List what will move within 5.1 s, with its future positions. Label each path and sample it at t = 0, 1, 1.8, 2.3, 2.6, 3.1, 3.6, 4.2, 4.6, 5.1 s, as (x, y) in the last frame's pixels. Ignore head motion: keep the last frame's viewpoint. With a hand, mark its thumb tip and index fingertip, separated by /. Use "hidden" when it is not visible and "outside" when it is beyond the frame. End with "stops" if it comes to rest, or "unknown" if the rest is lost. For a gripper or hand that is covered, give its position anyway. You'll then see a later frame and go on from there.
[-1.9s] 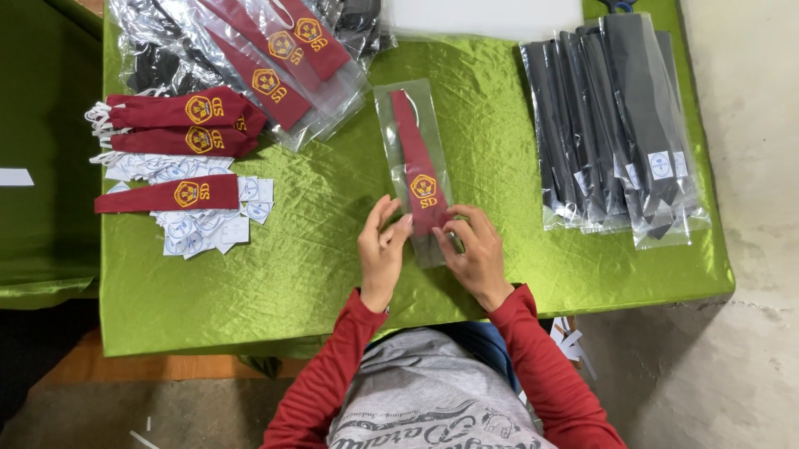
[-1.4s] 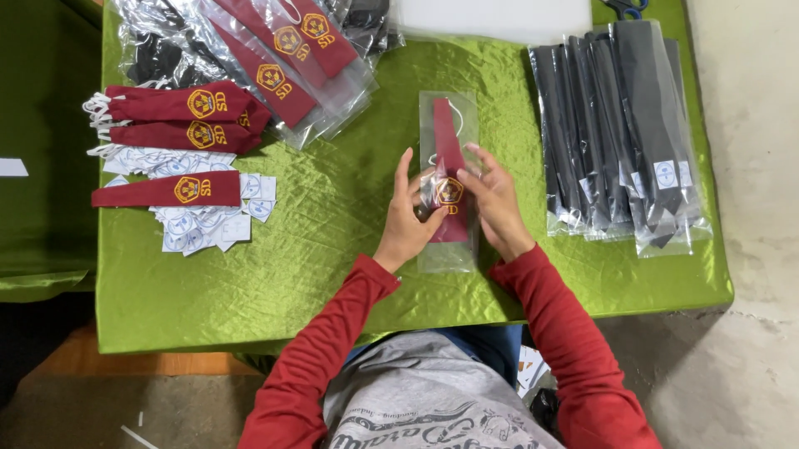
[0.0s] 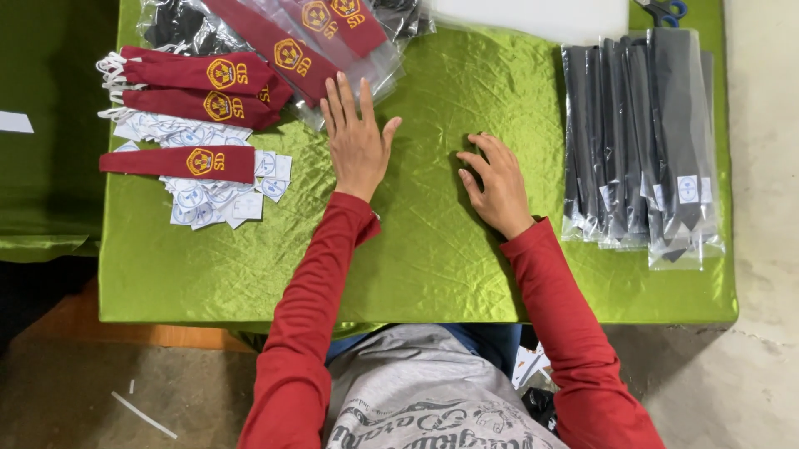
red tie in clear plastic sleeve: (272, 40) (289, 40) stops
red SD tie with white cord: (182, 162) (182, 162) (182, 162) (182, 162) (183, 165) (388, 161) (454, 169) (446, 166) (448, 168) (443, 163)
left hand: (400, 115)/(361, 79) (283, 130)/(269, 122) (236, 174)/(233, 176) (98, 165)/(71, 170) (109, 148)/(107, 157) (382, 134)/(386, 127) (370, 145)/(372, 133) (405, 175)/(410, 156) (396, 170)/(362, 137) (415, 183)/(400, 150)
right hand: (462, 171)/(459, 156) (461, 170)/(458, 157) (461, 168)/(459, 157) (464, 167)/(462, 157) (467, 168)/(467, 157) (458, 185)/(464, 139) (482, 167)/(491, 149) (465, 172)/(465, 146) (501, 159)/(518, 130) (471, 172)/(474, 139)

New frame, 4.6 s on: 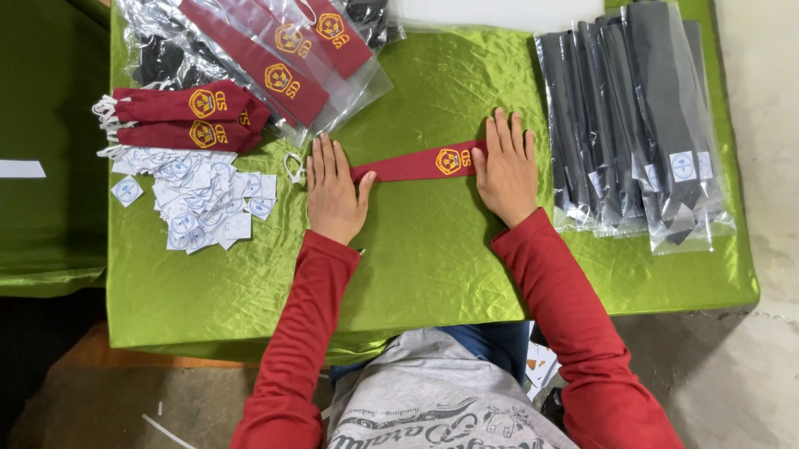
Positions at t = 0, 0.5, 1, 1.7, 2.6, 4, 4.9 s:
red tie in clear plastic sleeve: (260, 60) (260, 60) (257, 57) (243, 53) stops
red SD tie with white cord: (424, 165) (419, 161) (418, 162) (415, 164) (417, 163) (441, 155) (425, 169)
left hand: (373, 173)/(337, 144) (393, 183)/(375, 152) (337, 113)/(299, 95) (349, 141)/(346, 129) (356, 155)/(342, 156) (395, 137)/(392, 117) (409, 144)/(378, 104)
right hand: (476, 151)/(490, 121) (447, 166)/(447, 134) (448, 166)/(447, 136) (454, 160)/(454, 141) (458, 171)/(450, 148) (397, 128)/(391, 133) (400, 130)/(400, 128)

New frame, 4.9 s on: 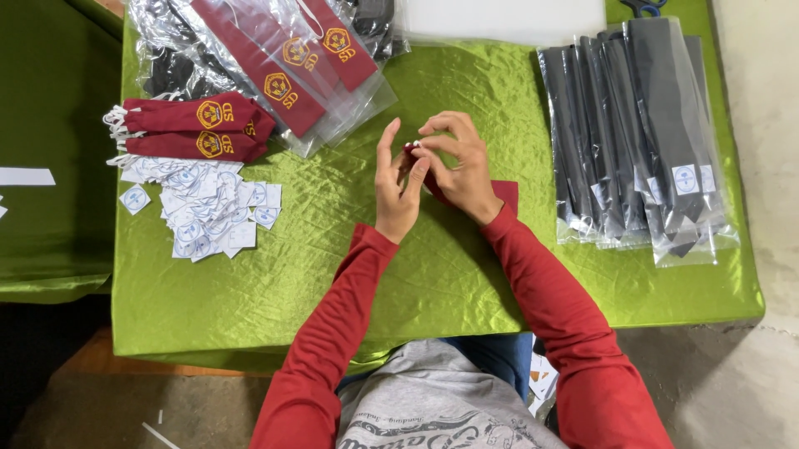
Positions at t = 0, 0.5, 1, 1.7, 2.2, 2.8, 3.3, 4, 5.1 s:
red SD tie with white cord: (439, 185) (452, 153) (454, 176) (444, 175) (435, 177) (428, 188) (431, 192) (439, 188) (433, 192)
left hand: (424, 160)/(394, 120) (459, 184)/(459, 177) (440, 179)/(449, 178) (439, 181)/(438, 186) (433, 197)/(424, 184) (409, 173)/(393, 159) (444, 155)/(442, 137) (442, 205)/(444, 197) (426, 177)/(405, 158)
right hand: (416, 146)/(416, 144) (471, 86)/(467, 89) (472, 97)/(463, 98) (464, 95)/(457, 96) (453, 102)/(447, 100) (439, 111)/(434, 104) (442, 112)/(441, 101) (440, 111)/(441, 100) (432, 116)/(429, 109)

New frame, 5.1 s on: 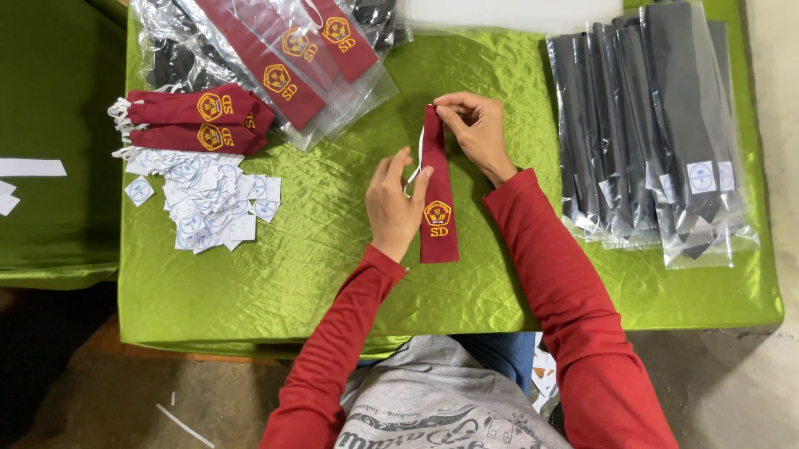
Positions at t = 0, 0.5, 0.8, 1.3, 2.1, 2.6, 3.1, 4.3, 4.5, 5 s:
red SD tie with white cord: (437, 185) (453, 186) (460, 182) (445, 176) (436, 182) (433, 187) (429, 185) (446, 175) (440, 172) (429, 172)
left hand: (430, 169)/(409, 149) (452, 161)/(458, 152) (453, 178)/(467, 178) (454, 179)/(459, 170) (440, 187)/(455, 186) (442, 198)/(450, 234) (426, 132)/(405, 97) (456, 174)/(453, 182) (446, 174)/(439, 188) (427, 186)/(425, 171)

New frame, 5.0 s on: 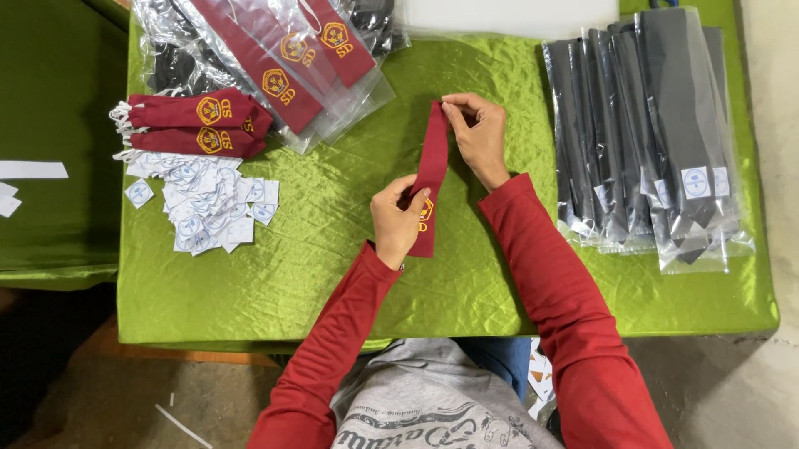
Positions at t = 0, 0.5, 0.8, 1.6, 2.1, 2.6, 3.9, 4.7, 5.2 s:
left hand: (428, 191)/(426, 176) (421, 196)/(405, 171) (432, 212)/(424, 183) (435, 210)/(430, 180) (412, 144)/(408, 112) (423, 126)/(420, 102) (423, 172)/(422, 158) (424, 188)/(428, 178) (416, 187)/(423, 191)
right hand: (445, 101)/(441, 96) (442, 112)/(437, 108) (444, 115)/(441, 109) (426, 121)/(429, 116) (427, 111)/(431, 104) (427, 111)/(436, 89) (438, 94)/(448, 79) (442, 96)/(448, 89) (441, 97)/(442, 90)

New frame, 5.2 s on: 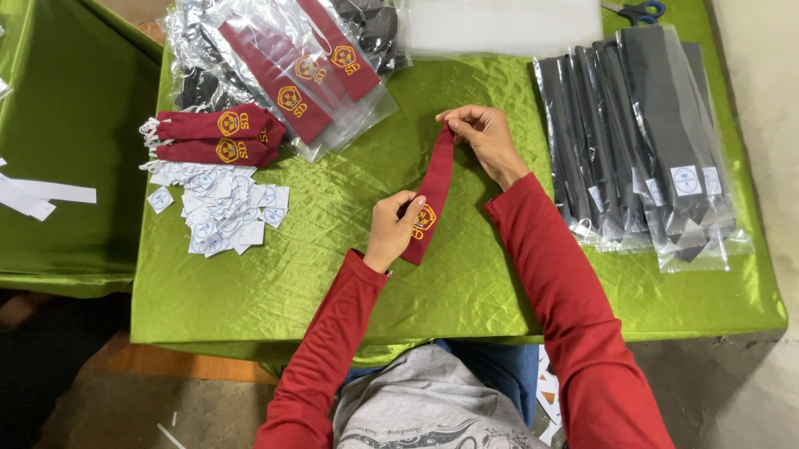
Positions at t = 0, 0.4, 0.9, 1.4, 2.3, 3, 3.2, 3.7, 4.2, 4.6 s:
red SD tie with white cord: (434, 191) (438, 195) (435, 199) (434, 199) (429, 200) (436, 186) (446, 178) (437, 177) (443, 180) (448, 166)
left hand: (422, 201)/(429, 205) (428, 208)/(430, 217) (428, 216)/(424, 218) (426, 213)/(427, 217) (426, 178)/(417, 162) (419, 131)/(419, 129) (416, 126)/(410, 124) (407, 125)/(406, 117) (403, 125)/(406, 121) (388, 138)/(384, 136)
right hand: (445, 120)/(445, 114) (439, 121)/(442, 115) (446, 127)/(449, 113) (457, 128)/(450, 120) (446, 130)/(450, 125) (419, 157)/(417, 144) (433, 147)/(430, 147) (419, 152)/(419, 161) (419, 172)/(433, 181) (463, 164)/(480, 177)

